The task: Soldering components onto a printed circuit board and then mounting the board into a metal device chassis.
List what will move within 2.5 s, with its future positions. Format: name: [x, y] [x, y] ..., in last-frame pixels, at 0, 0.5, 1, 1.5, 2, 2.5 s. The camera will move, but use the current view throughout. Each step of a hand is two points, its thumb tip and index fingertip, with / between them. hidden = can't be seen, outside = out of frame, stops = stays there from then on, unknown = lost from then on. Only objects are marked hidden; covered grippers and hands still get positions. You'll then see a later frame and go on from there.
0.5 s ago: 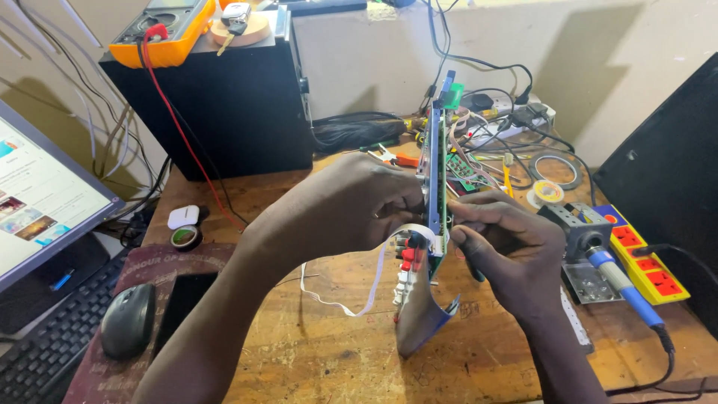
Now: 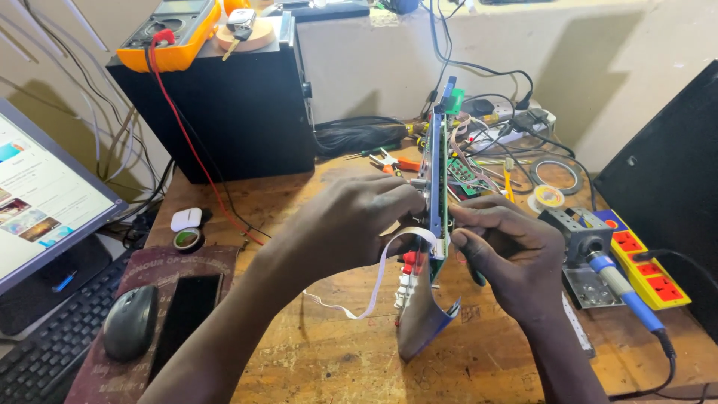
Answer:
blue metal chassis with green circuit board: [435, 222] [414, 221] [360, 226] [375, 242] [406, 259] [403, 258]
left hand: [429, 238]/[412, 220] [389, 185]/[391, 157] [322, 196]/[336, 153] [307, 237]/[321, 201] [355, 278]/[337, 247] [362, 292]/[343, 281]
right hand: [456, 232]/[455, 212] [440, 229]/[435, 203] [419, 240]/[416, 217] [425, 242]/[437, 222] [451, 241]/[455, 220] [450, 237]/[451, 223]

